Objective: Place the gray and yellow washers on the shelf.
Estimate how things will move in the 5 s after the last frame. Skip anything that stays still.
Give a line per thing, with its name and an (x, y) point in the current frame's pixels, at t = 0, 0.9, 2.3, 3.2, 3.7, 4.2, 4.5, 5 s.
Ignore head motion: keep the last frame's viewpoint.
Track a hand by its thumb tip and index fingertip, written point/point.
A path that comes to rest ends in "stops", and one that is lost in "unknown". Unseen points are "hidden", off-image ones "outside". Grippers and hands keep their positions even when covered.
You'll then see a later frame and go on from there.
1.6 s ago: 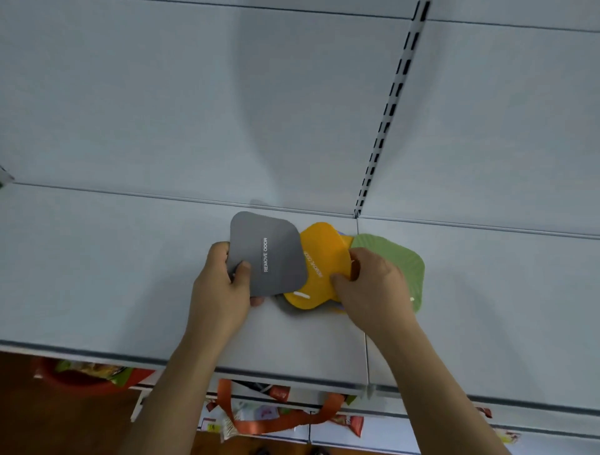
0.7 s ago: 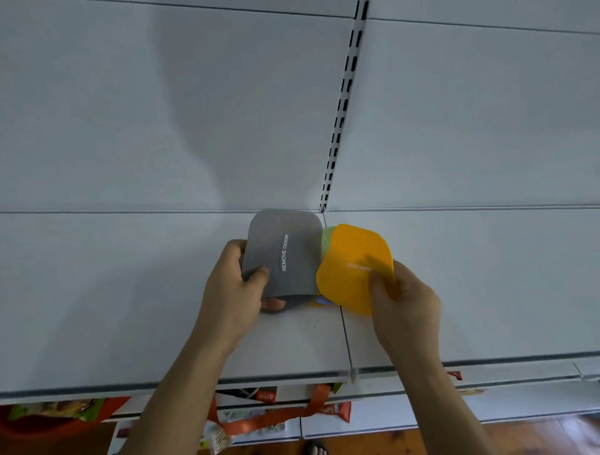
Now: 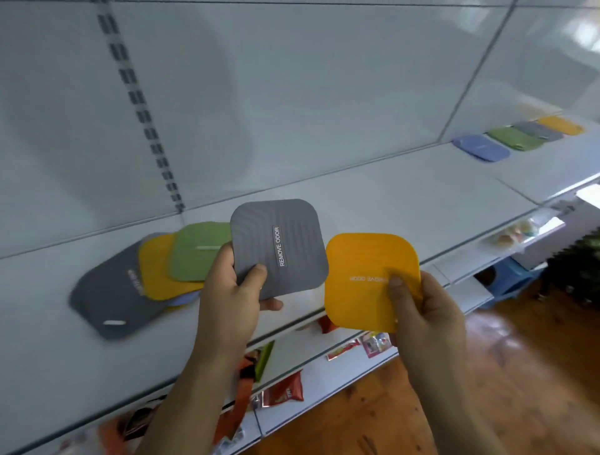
gray square silicone pad: (278, 247) (542, 214) (533, 130) (518, 135) stops
yellow square silicone pad: (372, 281) outside outside (591, 113) (558, 124) (558, 124) (558, 124) hidden
left hand: (259, 268)/(260, 245) (538, 220)/(547, 206) (541, 135)/(540, 127) (569, 137)/(553, 136) (576, 154)/(559, 151) (593, 165)/(576, 162) outside/(598, 181) outside/(596, 299)
right hand: (396, 278)/(390, 282) outside outside (596, 110)/outside (566, 131)/(566, 119) (597, 157)/(583, 154) outside/(591, 173) outside/(593, 262)

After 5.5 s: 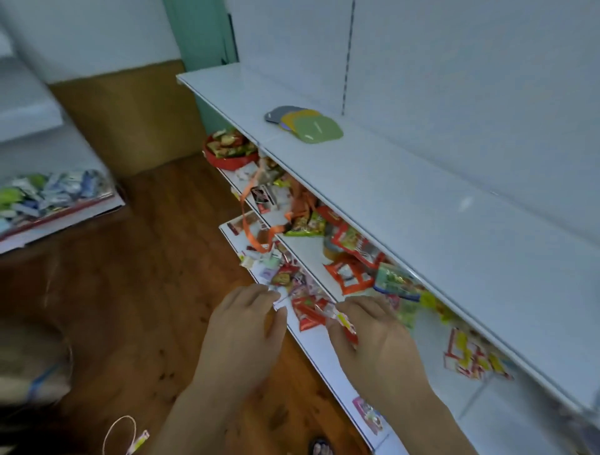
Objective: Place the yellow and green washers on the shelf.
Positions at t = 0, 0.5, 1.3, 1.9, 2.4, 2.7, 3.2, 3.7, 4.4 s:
yellow square silicone pad: (292, 119) (292, 119) (292, 119) (306, 115) (305, 114) (309, 122) (309, 107) (311, 113) (375, 250)
green square silicone pad: (317, 129) (317, 129) (317, 129) (319, 129) (316, 125) (331, 125) (324, 141) (320, 144) (353, 322)
left hand: (282, 311)/(278, 299) (233, 210)/(234, 204) (273, 118)/(277, 118) (301, 124)/(296, 117) (301, 119)/(306, 109) (304, 117)/(311, 111) (304, 103)/(309, 98) (307, 110)/(316, 105) (377, 236)/(386, 238)
right hand: (335, 321)/(340, 315) (272, 201)/(281, 201) (308, 135)/(322, 143) (309, 142)/(332, 143) (312, 139)/(334, 130) (326, 140)/(355, 134) (324, 155)/(355, 147) (325, 165)/(319, 163) (357, 375)/(351, 357)

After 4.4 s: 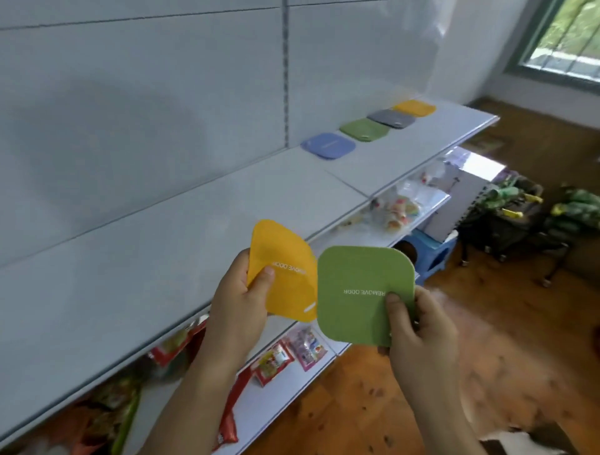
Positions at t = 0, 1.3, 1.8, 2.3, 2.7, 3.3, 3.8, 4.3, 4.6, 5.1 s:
yellow square silicone pad: (284, 270) (381, 140) (371, 139) (385, 129) (420, 110) (413, 105) (411, 107) (411, 107) (411, 107) hidden
green square silicone pad: (365, 294) (417, 129) (362, 130) (364, 129) (364, 129) (364, 129) (364, 129) (364, 129) (364, 129) hidden
left hand: (269, 265)/(278, 256) (373, 143)/(369, 132) (366, 143)/(360, 134) (378, 133)/(374, 119) (412, 116)/(416, 101) (409, 105)/(400, 101) (413, 121)/(407, 121) (433, 151)/(423, 151) (435, 195)/(424, 197) (396, 316)/(377, 325)
right hand: (393, 300)/(385, 302) (427, 133)/(425, 135) (369, 129)/(369, 127) (409, 147)/(406, 148) (436, 147)/(429, 144) (455, 127)/(450, 127) (453, 128)/(447, 127) (448, 140)/(439, 140) (448, 171)/(435, 173) (404, 282)/(386, 288)

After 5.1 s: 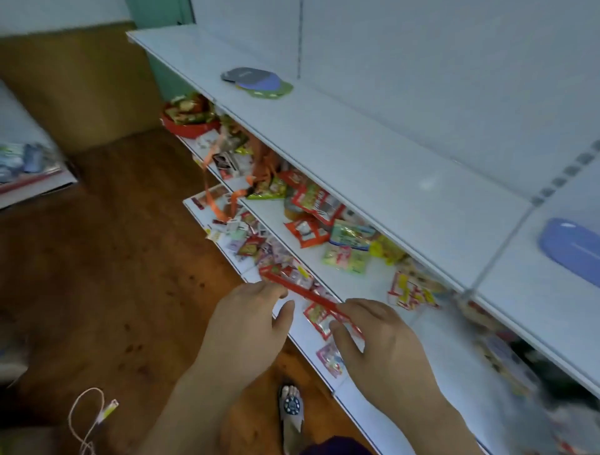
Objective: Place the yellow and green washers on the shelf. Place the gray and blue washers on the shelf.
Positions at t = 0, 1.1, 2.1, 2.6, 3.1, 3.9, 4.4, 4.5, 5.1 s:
gray square silicone pad: (246, 75) (246, 75) (255, 88) (239, 65) (241, 72) (241, 73) (242, 62) (246, 65) (279, 134)
blue square silicone pad: (265, 83) (265, 83) (265, 83) (260, 82) (254, 73) (266, 65) (255, 74) (253, 78) (272, 164)
left hand: (292, 300)/(289, 290) (182, 95)/(189, 96) (250, 85)/(258, 81) (239, 60)/(236, 54) (235, 69)/(235, 62) (234, 69)/(236, 65) (239, 59)/(244, 51) (241, 62)/(248, 54) (275, 119)/(285, 116)
right hand: (337, 325)/(337, 317) (213, 112)/(225, 109) (245, 98)/(259, 99) (246, 89)/(265, 97) (251, 80)/(274, 64) (258, 85)/(250, 86) (252, 88)/(248, 89) (252, 91)/(246, 93) (269, 187)/(269, 181)

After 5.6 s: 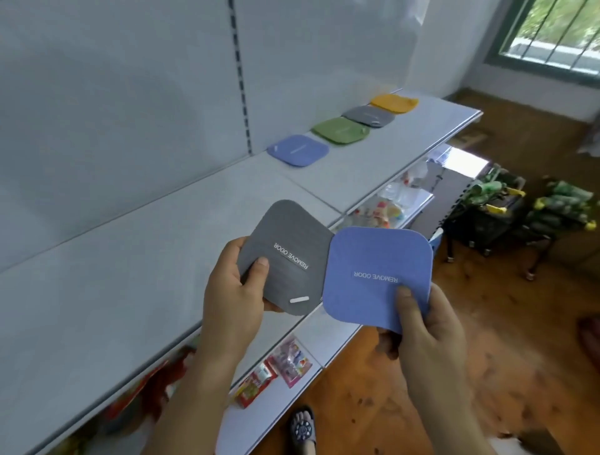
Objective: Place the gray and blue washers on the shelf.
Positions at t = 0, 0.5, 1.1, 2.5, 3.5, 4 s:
gray square silicone pad: (288, 257) (311, 173) (274, 172) (375, 108) (368, 117) (367, 118)
blue square silicone pad: (378, 278) (385, 174) (302, 137) (293, 152) stops
left hand: (259, 261)/(263, 244) (289, 180)/(293, 167) (259, 189)/(254, 174) (366, 119)/(363, 109) (370, 122)/(354, 123) (385, 134)/(368, 137)
right hand: (404, 291)/(390, 295) (406, 180)/(395, 182) (319, 135)/(317, 139) (418, 143)/(413, 143) (422, 138)/(416, 136) (422, 138)/(415, 137)

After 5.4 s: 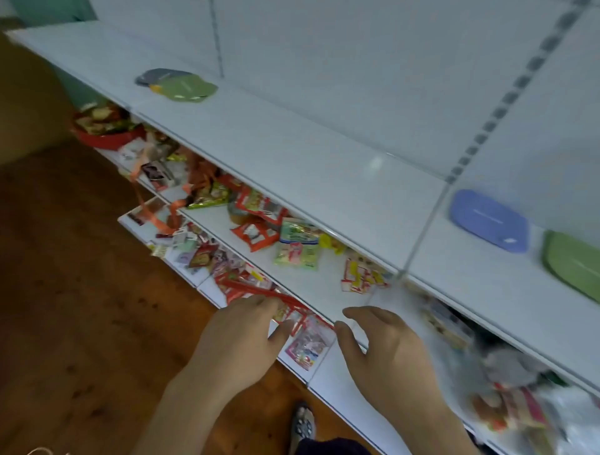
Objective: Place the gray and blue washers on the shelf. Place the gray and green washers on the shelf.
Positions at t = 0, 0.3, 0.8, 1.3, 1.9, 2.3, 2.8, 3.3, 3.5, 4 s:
left hand: (294, 318)/(288, 297) (202, 245)/(199, 235) (115, 151)/(116, 150) (105, 85)/(113, 85) (162, 79)/(164, 80) (169, 85)/(173, 79) (168, 74)/(170, 60) (164, 71)/(170, 70) (165, 72)/(173, 67) (165, 74)/(179, 66)
right hand: (342, 332)/(343, 325) (242, 247)/(249, 244) (146, 147)/(155, 153) (149, 109)/(164, 112) (172, 94)/(180, 104) (172, 99)/(183, 107) (174, 99)/(183, 107) (185, 90)/(215, 92) (198, 96)/(222, 87) (186, 110)/(189, 97)

